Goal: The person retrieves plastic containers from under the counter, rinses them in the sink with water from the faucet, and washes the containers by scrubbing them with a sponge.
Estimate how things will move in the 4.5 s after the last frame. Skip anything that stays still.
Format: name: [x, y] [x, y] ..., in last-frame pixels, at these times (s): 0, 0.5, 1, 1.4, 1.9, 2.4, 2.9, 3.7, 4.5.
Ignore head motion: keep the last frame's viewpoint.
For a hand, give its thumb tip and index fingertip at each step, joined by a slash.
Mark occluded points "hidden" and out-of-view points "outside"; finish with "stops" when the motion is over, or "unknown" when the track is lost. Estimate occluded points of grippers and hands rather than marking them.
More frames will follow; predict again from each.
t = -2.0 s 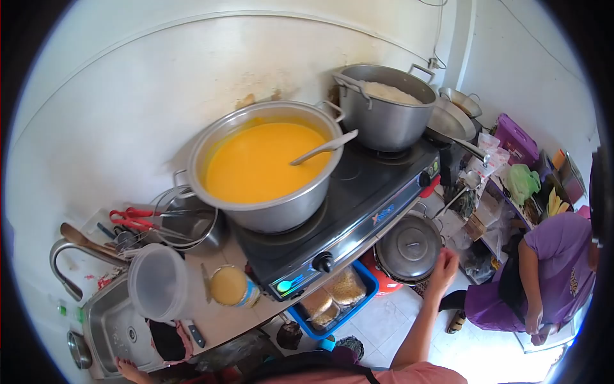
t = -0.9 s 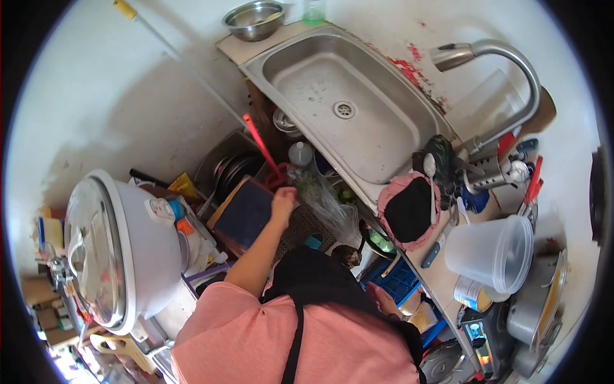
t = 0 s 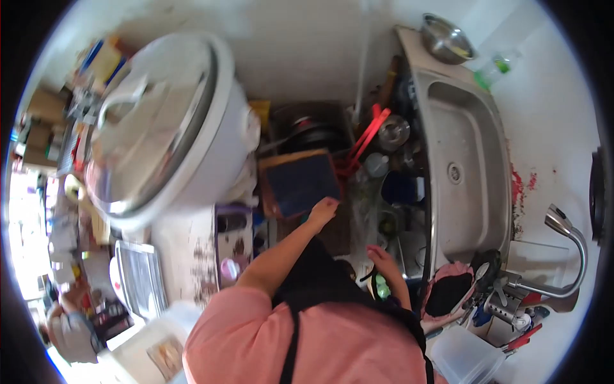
left hand: [336, 203]/[337, 203] [335, 193]/[334, 193] [379, 266]/[375, 263] [394, 296]/[391, 290] [384, 266]/[380, 261] [349, 208]/[346, 206] [341, 165]/[343, 166] [324, 175]/[326, 175] [334, 172]/[336, 172]
right hand: [368, 253]/[367, 247] [358, 284]/[358, 282] outside outside outside outside [375, 240]/[373, 239] [391, 142]/[393, 143] [388, 151]/[390, 151]

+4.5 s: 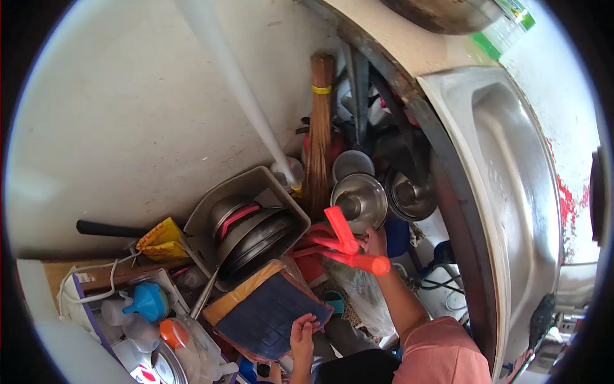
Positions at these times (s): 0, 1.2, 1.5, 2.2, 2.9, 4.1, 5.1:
white plastic tub with brown label: [353, 165] [353, 165] [353, 172] [358, 179] [350, 280] [348, 308] hidden
plastic tub with yellow label: hidden hidden hidden hidden [351, 172] [370, 179] hidden
small steel bowl: [358, 203] [411, 195] [411, 195] [411, 195] [411, 195] [411, 195] hidden
left hand: [307, 322]/[309, 317] [309, 320]/[311, 314] [308, 314]/[312, 307] [311, 312]/[313, 305] [339, 304]/[323, 285] [326, 334]/[308, 311] unknown
right hand: [367, 225]/[368, 219] [391, 221]/[392, 216] [355, 187]/[356, 189] [359, 201]/[357, 195] [378, 234]/[380, 228] [363, 217]/[360, 212] unknown

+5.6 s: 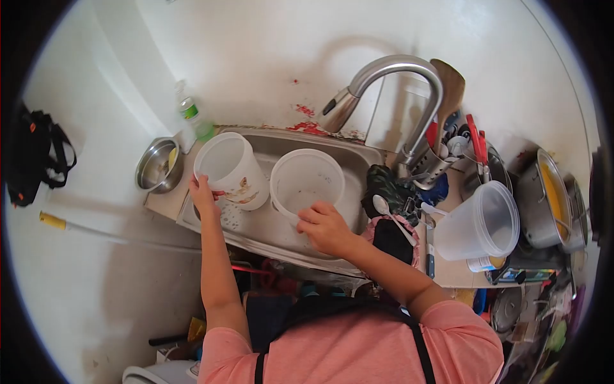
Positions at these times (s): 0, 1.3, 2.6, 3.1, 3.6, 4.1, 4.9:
white plastic tub with brown label: [231, 172] [228, 156] stops
plastic tub with yellow label: [307, 186] [309, 177] [301, 174] [294, 184] [305, 189] [318, 193] [330, 193]
left hand: [203, 176]/[198, 172] [312, 135]/[317, 130] [326, 137]/[325, 143] [335, 159]/[329, 153] [298, 138]/[296, 142] [313, 154]/[319, 140] [328, 154]/[335, 143]
right hand: [310, 232]/[304, 230] [320, 131]/[314, 126] [336, 159]/[331, 163] [335, 169]/[322, 177] [313, 163]/[316, 164] [309, 129]/[302, 127] [324, 154]/[323, 155]

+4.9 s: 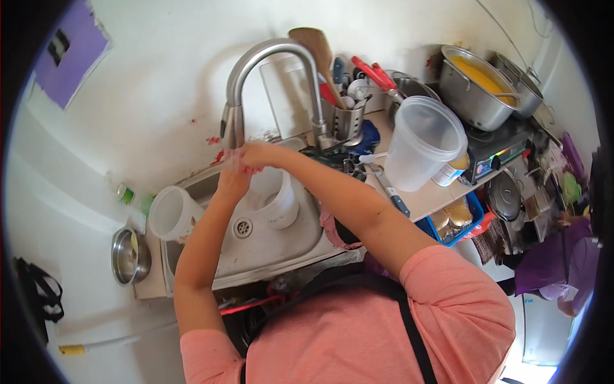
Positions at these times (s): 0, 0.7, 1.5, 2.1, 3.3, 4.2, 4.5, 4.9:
large clear plastic container: [424, 142] [424, 142] [424, 142] [424, 142] hidden [425, 143] [421, 143] [379, 150]
plastic tub with yellow label: [271, 197] [255, 187] [253, 185] [257, 195] hidden [244, 199] stops
left hand: [249, 165]/[250, 152] [219, 182]/[225, 164] [219, 174]/[224, 157] [238, 171]/[234, 169] unknown
right hand: [243, 167]/[244, 169] [281, 173]/[278, 163] [278, 173]/[281, 158] [283, 189]/[283, 177] unknown

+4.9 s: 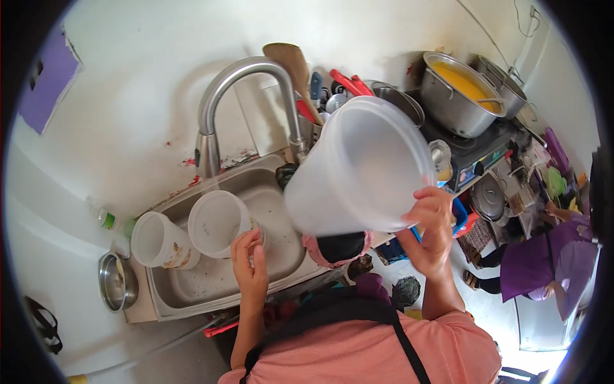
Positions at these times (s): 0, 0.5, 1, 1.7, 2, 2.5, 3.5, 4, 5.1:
large clear plastic container: [360, 168] [238, 226] [302, 201] [534, 366] hidden hidden hidden hidden hidden
plastic tub with yellow label: [223, 225] [223, 225] [223, 225] [223, 225] [223, 225] [223, 225] [223, 225] [223, 225] [224, 202]
left hand: [258, 247]/[256, 233] [221, 295]/[179, 257] [225, 241]/[219, 224] [380, 246]/[385, 240] [388, 244]/[391, 241] [382, 237]/[384, 235] [361, 232]/[368, 225] [231, 234]/[220, 234] [198, 222]/[209, 215]
right hand: [395, 231]/[405, 215] [324, 207]/[310, 200] [420, 210]/[418, 181] unknown

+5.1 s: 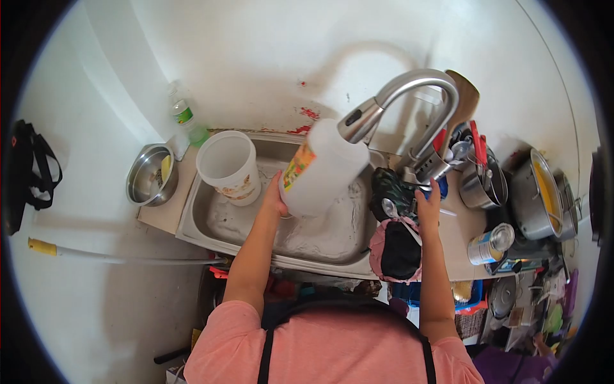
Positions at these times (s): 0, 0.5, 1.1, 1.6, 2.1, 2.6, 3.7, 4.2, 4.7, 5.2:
plastic tub with yellow label: [322, 168] [312, 203] [310, 209] [322, 226] [319, 228] [312, 203] [307, 199] [300, 199] [305, 210] [299, 209]
yellow sponge: [166, 168] [166, 168] [166, 168] [158, 192] [162, 187] [223, 130] [284, 161] [319, 179] [328, 184] [341, 197]
left hand: [285, 170]/[299, 170] [299, 159]/[299, 169] [294, 165]/[300, 160] [299, 170]/[295, 164] [299, 171]/[297, 167] [282, 157]/[289, 170] [267, 157]/[278, 158] [288, 148]/[292, 143] [307, 146]/[309, 136] [301, 144]/[307, 138]
right hand: [417, 192]/[431, 179] [414, 176]/[435, 167] [155, 173]/[143, 165] [161, 194]/[161, 191] [156, 192]/[154, 185] [214, 136]/[214, 123] [285, 165]/[290, 157] [299, 156]/[310, 163] [329, 187]/[324, 187] [340, 207]/[328, 191]

